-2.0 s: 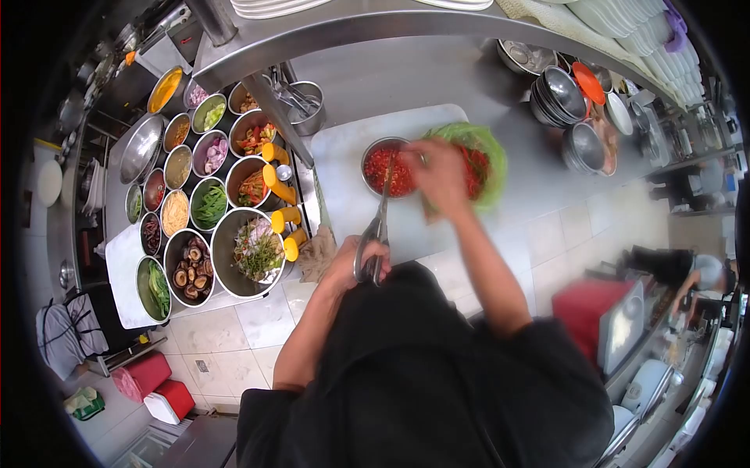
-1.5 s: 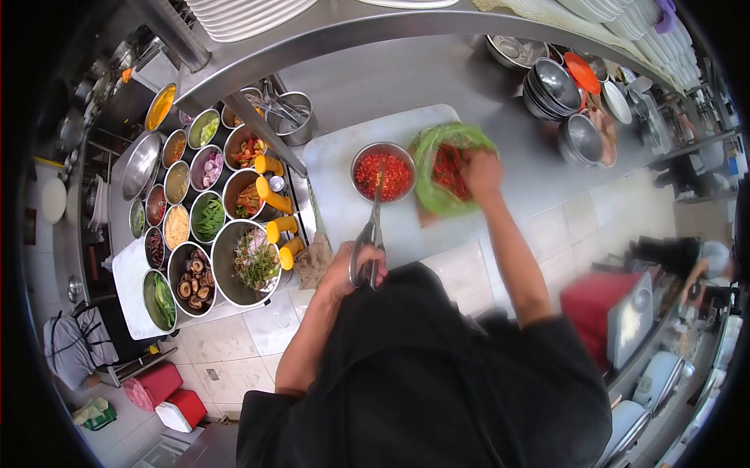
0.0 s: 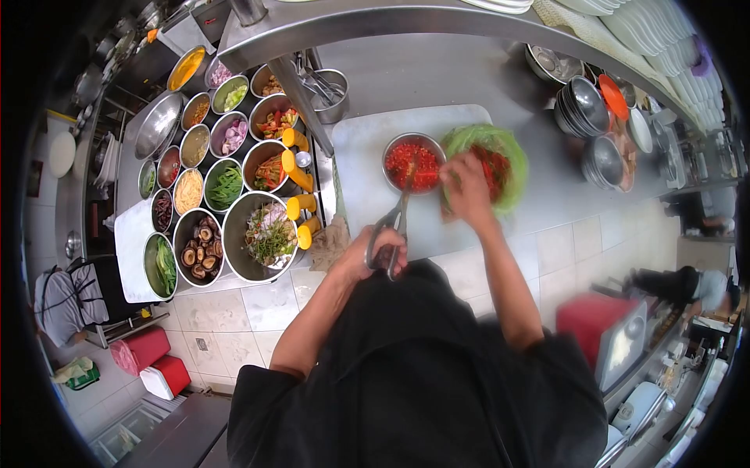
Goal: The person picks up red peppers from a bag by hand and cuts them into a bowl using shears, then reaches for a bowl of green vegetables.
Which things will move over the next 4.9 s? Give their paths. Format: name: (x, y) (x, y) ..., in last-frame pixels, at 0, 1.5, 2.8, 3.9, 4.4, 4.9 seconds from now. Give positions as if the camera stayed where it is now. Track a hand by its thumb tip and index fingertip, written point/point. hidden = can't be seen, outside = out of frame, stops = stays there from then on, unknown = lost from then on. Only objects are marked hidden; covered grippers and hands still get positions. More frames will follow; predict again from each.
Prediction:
right hand: (444, 176)/(445, 170) (436, 178)/(437, 173) (430, 179)/(430, 175) (380, 157)/(388, 153) (394, 154)/(396, 142) (494, 174)/(495, 171)

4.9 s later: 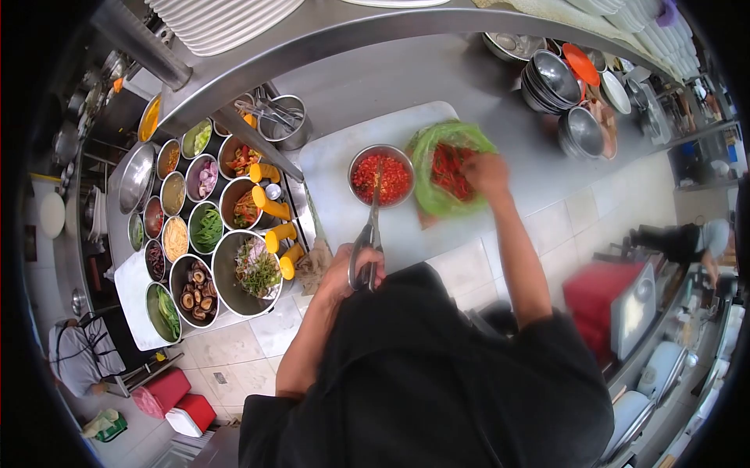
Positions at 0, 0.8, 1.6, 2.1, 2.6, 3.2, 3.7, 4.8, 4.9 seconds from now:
long red chili pepper: hidden hidden (453, 184) (450, 173) (416, 175) (399, 184) (398, 182) (393, 188) (394, 188)
right hand: (467, 169)/(467, 166) (462, 164)/(470, 154) (470, 177)/(462, 167) (468, 178)/(469, 172) (438, 176)/(441, 171) (419, 181)/(420, 177) (417, 181)/(417, 177) (405, 187)/(406, 183) (405, 188)/(405, 184)

